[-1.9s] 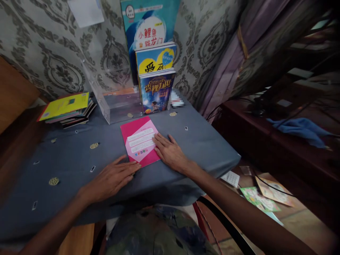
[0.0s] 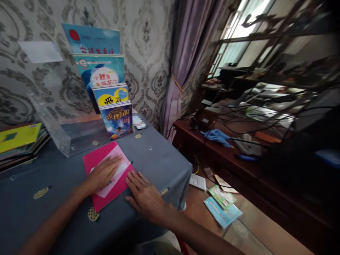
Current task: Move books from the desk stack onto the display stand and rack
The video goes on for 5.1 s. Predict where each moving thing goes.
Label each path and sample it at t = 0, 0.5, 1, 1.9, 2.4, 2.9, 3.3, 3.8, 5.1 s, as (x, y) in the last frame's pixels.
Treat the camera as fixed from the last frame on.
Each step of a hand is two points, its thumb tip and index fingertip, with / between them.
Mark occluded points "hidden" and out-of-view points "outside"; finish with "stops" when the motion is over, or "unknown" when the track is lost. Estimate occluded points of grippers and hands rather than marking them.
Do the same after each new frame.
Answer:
pink picture puzzle book: (108, 172) (108, 172) (110, 200) (29, 69) (34, 57) (46, 61) (58, 73) (57, 73) (54, 73)
left hand: (118, 168)/(125, 160) (101, 207)/(108, 184) (93, 236)/(106, 214) outside outside (7, 50)/(14, 50) (25, 61)/(32, 63) (29, 69)/(36, 72) (36, 72)/(32, 72)
right hand: (126, 199)/(125, 180) (125, 210)/(124, 189) (135, 225)/(125, 220) (39, 59)/(41, 60) (55, 55)/(54, 58) (48, 25)/outside (61, 82)/(52, 82) (94, 163)/(89, 162) (94, 161)/(94, 161)

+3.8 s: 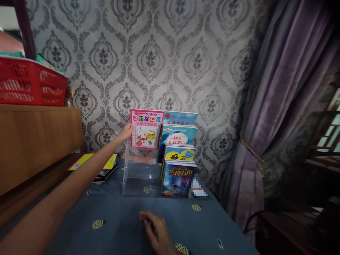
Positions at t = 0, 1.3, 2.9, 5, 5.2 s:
right hand: (145, 222)/(139, 214) (147, 218)/(142, 216) (147, 221)/(139, 217) (146, 234)/(138, 231) (146, 233)/(138, 232)

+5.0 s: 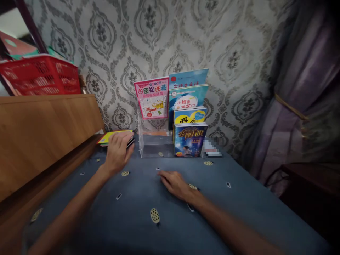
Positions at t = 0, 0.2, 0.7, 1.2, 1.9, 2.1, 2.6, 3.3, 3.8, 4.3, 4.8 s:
yellow math workbook: (113, 137) (113, 137) (115, 137) (113, 146) (152, 189) stops
left hand: (133, 143)/(132, 134) (127, 142)/(127, 135) (127, 142)/(124, 138) (114, 159)/(118, 154) (177, 213)/(170, 199) (175, 216)/(168, 201) (138, 174)/(142, 169) (137, 174)/(141, 172) (138, 174)/(141, 170) (139, 174)/(142, 169) (139, 174)/(144, 170)
right hand: (162, 177)/(155, 177) (162, 177)/(155, 177) (163, 175)/(158, 175) (162, 172)/(158, 175) (159, 177)/(154, 177) (160, 178)/(154, 176) (160, 180)/(153, 176) (154, 190)/(145, 179) (149, 186)/(147, 174) (167, 182)/(164, 171) (167, 182)/(165, 171)

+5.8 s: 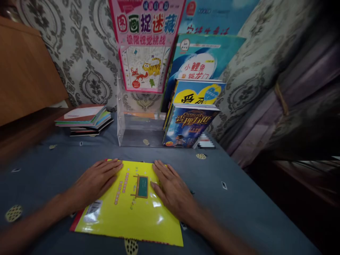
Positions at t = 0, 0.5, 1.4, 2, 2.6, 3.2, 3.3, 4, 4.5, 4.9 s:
yellow math workbook: (132, 196) (132, 196) (132, 196) (132, 196) (132, 196) (132, 196) (132, 196) (132, 196) (147, 227) (140, 211)
left hand: (116, 177)/(124, 167) (102, 188)/(110, 177) (73, 251)/(85, 238) (77, 249)/(87, 233) outside/(87, 238) outside/(126, 220) outside/(141, 214) outside/(163, 236) (133, 206)/(119, 232) (116, 149)/(122, 153)
right hand: (151, 182)/(150, 166) (150, 183)/(148, 165) (74, 241)/(71, 220) (107, 184)/(117, 165) (139, 236)/(120, 226) (160, 183)/(151, 173) (161, 182)/(151, 172) (160, 191)/(153, 177) (232, 254)/(181, 212) (174, 228)/(156, 209)

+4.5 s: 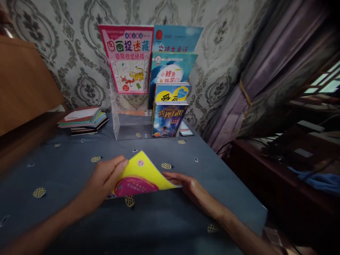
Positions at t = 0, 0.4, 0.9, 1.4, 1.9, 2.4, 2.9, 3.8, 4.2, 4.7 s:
yellow math workbook: (139, 178) (134, 170) (132, 176) stops
left hand: (129, 162)/(122, 178) (116, 135)/(120, 138) (111, 157)/(114, 155) (114, 155)/(117, 154) (130, 151)/(134, 150) (142, 148)/(151, 146) (141, 144)/(147, 144) (149, 205)/(163, 203) (147, 201)/(162, 201) (113, 149)/(121, 148)
right hand: (184, 181)/(162, 174) (153, 173)/(145, 170) (152, 172)/(152, 166) (143, 162)/(140, 156) (144, 162)/(142, 155) (143, 162)/(142, 155) (150, 150)/(145, 146) (147, 153)/(146, 144) (146, 155)/(145, 147) (140, 157)/(139, 152)

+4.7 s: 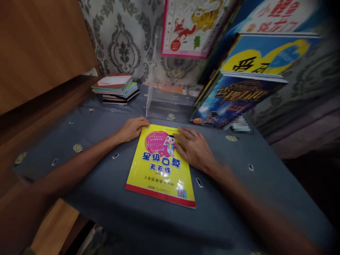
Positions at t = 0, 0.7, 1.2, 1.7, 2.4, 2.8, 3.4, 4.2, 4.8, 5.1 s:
yellow math workbook: (161, 160) (161, 160) (161, 160) (161, 160) (161, 160) (161, 160) (147, 152) (147, 142) stops
left hand: (143, 125)/(151, 126) (142, 126)/(150, 127) (146, 130)/(150, 128) (146, 130)/(150, 127) (146, 130)/(150, 128) (146, 130)/(150, 127) (167, 134)/(167, 133) (172, 169)/(177, 162) (174, 158)/(182, 160) (175, 157)/(182, 161)
right hand: (173, 142)/(171, 135) (139, 175)/(125, 172) (135, 186)/(131, 166) (149, 168)/(163, 145) (119, 215)/(132, 180) (166, 225)/(172, 192) (109, 224)/(118, 188) (187, 151)/(172, 153) (195, 146)/(179, 144) (197, 146)/(181, 148)

